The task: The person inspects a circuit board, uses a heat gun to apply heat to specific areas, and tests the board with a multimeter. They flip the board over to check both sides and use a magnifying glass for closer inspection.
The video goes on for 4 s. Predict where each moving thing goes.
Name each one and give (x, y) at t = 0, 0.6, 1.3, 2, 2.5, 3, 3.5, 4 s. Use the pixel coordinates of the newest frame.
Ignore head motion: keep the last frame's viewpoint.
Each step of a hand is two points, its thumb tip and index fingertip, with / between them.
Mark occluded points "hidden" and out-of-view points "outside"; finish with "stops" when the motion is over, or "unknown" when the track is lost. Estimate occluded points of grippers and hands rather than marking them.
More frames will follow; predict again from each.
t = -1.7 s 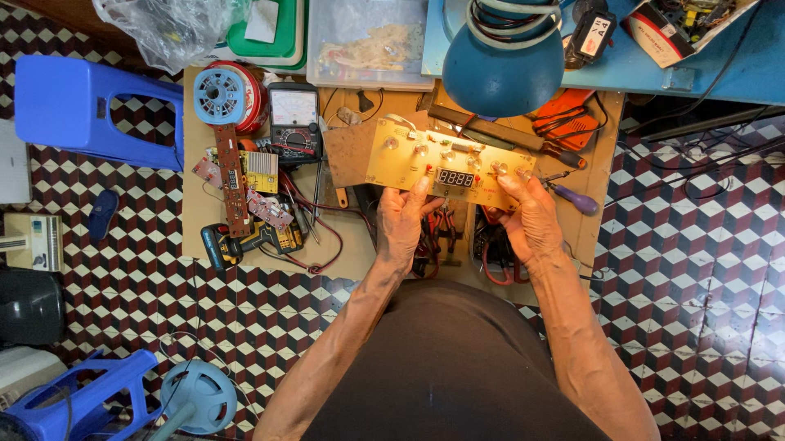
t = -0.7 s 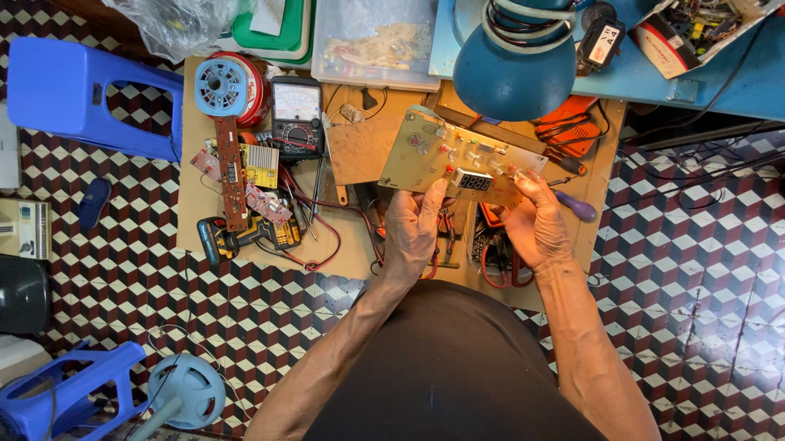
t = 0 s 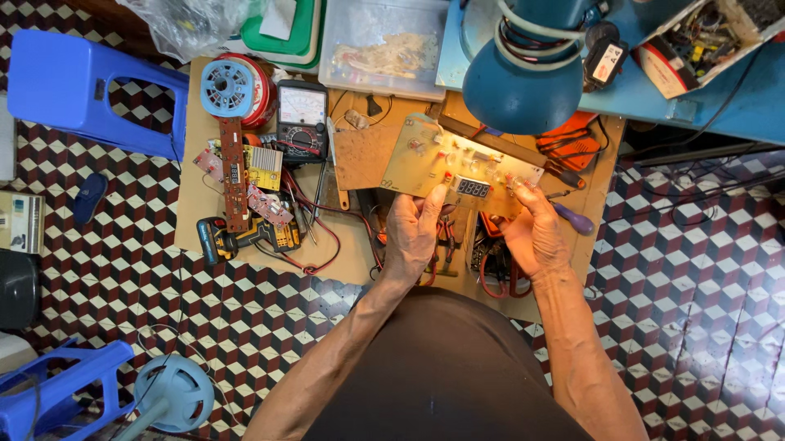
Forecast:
yellow circuit board with digit display: (464, 167) (451, 166) (442, 175) (421, 165) (435, 193) (438, 197) (439, 196) (442, 174)
left hand: (438, 191)/(440, 188) (422, 171)/(417, 176) (402, 159)/(395, 143) (412, 161)/(417, 153) (431, 163)/(432, 152) (436, 167)/(437, 156) (439, 170)/(437, 156) (431, 166)/(426, 155)
right hand: (525, 189)/(515, 171) (508, 203)/(504, 178) (498, 210)/(495, 187) (512, 218)/(508, 192) (465, 190)/(463, 175) (465, 195)/(465, 185) (467, 199)/(468, 192) (463, 186)/(466, 177)

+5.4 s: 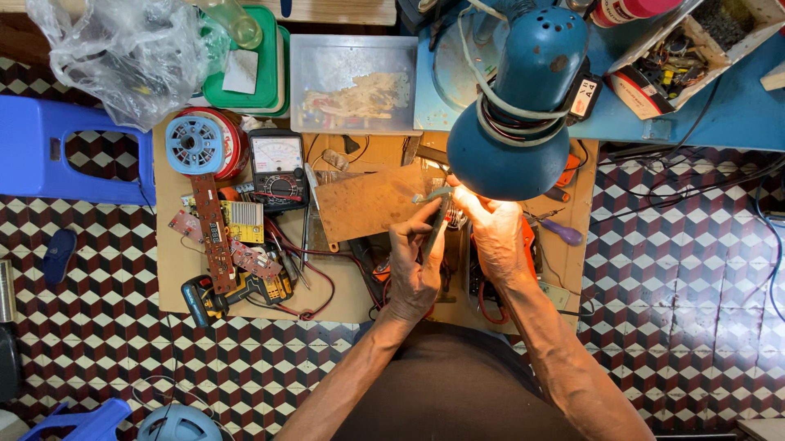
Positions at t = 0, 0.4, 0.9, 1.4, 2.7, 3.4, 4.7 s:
yellow circuit board with digit display: (438, 223) (440, 223) (440, 226) (428, 223) (413, 212) (423, 196) (251, 233)
left hand: (437, 238)/(427, 227) (444, 236)/(430, 226) (441, 238)/(429, 228) (403, 187)/(409, 184) (384, 221)/(394, 183) (446, 234)/(424, 181) (297, 245)/(219, 208)
right hand: (459, 193)/(454, 177) (464, 188)/(459, 186) (463, 191)/(452, 188) (461, 195)/(454, 184) (459, 197)/(450, 201) (476, 205)/(467, 214) (310, 162)/(314, 148)

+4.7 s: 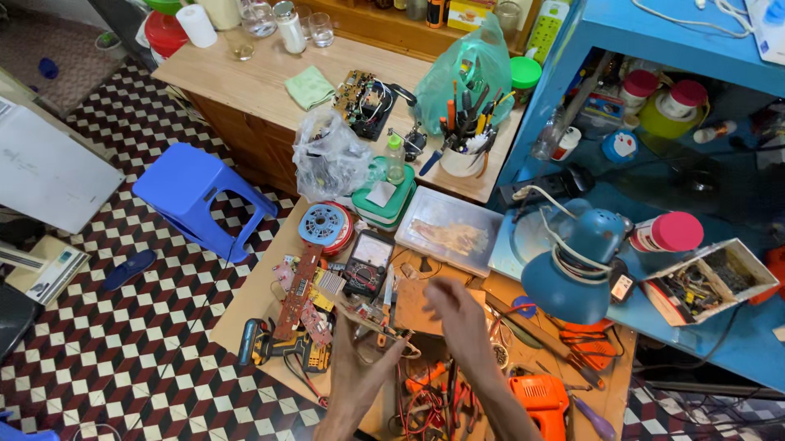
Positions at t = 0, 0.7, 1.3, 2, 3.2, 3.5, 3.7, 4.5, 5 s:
yellow circuit board with digit display: (372, 323) (315, 271) (305, 262) (450, 343) (480, 346) (478, 345) stops
magnifying glass on clip stand: (413, 138) (394, 131) (439, 226) (533, 421) (562, 409) (545, 403) (509, 388) (503, 389) (502, 388)
left hand: (402, 345)/(357, 297) (338, 284)/(318, 259) (337, 284)/(321, 271) (484, 381)/(465, 341) (508, 378)/(492, 322) (505, 375)/(490, 323) (505, 379)/(501, 342) (514, 384)/(500, 335) (509, 379)/(504, 351)
right hand: (433, 291)/(431, 284) (394, 136)/(395, 125) unknown

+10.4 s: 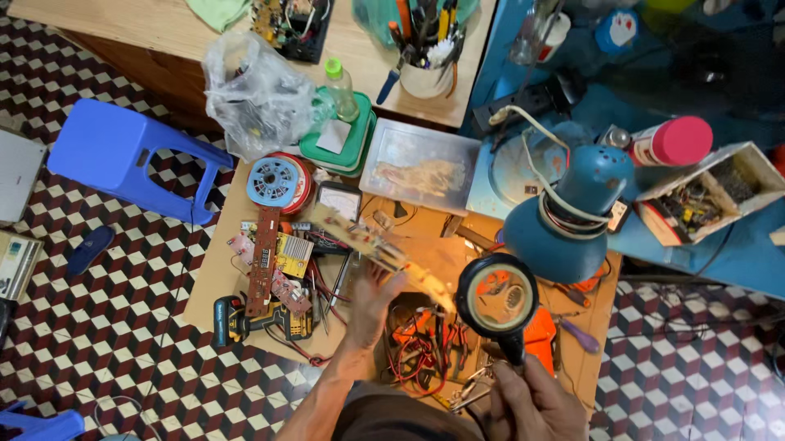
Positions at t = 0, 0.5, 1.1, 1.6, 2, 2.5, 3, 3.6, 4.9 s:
yellow circuit board with digit display: (378, 252) (305, 264) (330, 259) (375, 290) (448, 308) (449, 303) (434, 315) (439, 290) (440, 286)
magnifying glass on clip stand: (498, 298) (420, 119) (468, 103) (414, 179) stops
left hand: (403, 278)/(398, 253) (304, 276)/(313, 250) (306, 256)/(345, 253) (344, 277)/(379, 287) (373, 297)/(389, 300) (392, 288)/(391, 285) (380, 287)/(382, 293) (392, 268)/(385, 267) (383, 330)/(384, 326)
right hand: (497, 365)/(490, 342) (411, 163)/(421, 174) (442, 140)/(444, 147) (438, 251)/(434, 241) (510, 311)/(508, 299) (512, 312)/(508, 302) (499, 329)/(496, 318) (497, 301)/(496, 292) (463, 393)/(459, 388)

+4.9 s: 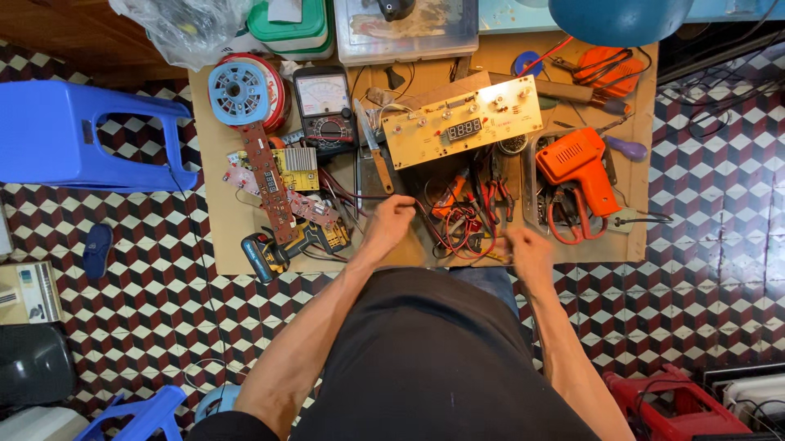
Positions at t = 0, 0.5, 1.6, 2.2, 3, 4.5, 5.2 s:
red multimeter probe: hidden hidden (501, 217) (463, 193) (620, 188) (659, 143) (709, 130)
black multimeter probe: hidden hidden (423, 242) (441, 198) (341, 185) (623, 149) (526, 190)
left hand: (411, 203)/(409, 202) (411, 244)/(412, 227) (428, 212)/(419, 219) (463, 212)/(473, 219) (335, 167)/(343, 153) (611, 175)/(611, 158) (545, 195)/(536, 185)
right hand: (511, 231)/(504, 230) (478, 247)/(481, 231) (506, 241)/(512, 237) (487, 243)/(483, 213) (599, 176)/(606, 162) (729, 114)/(703, 112) (769, 81)/(740, 83)

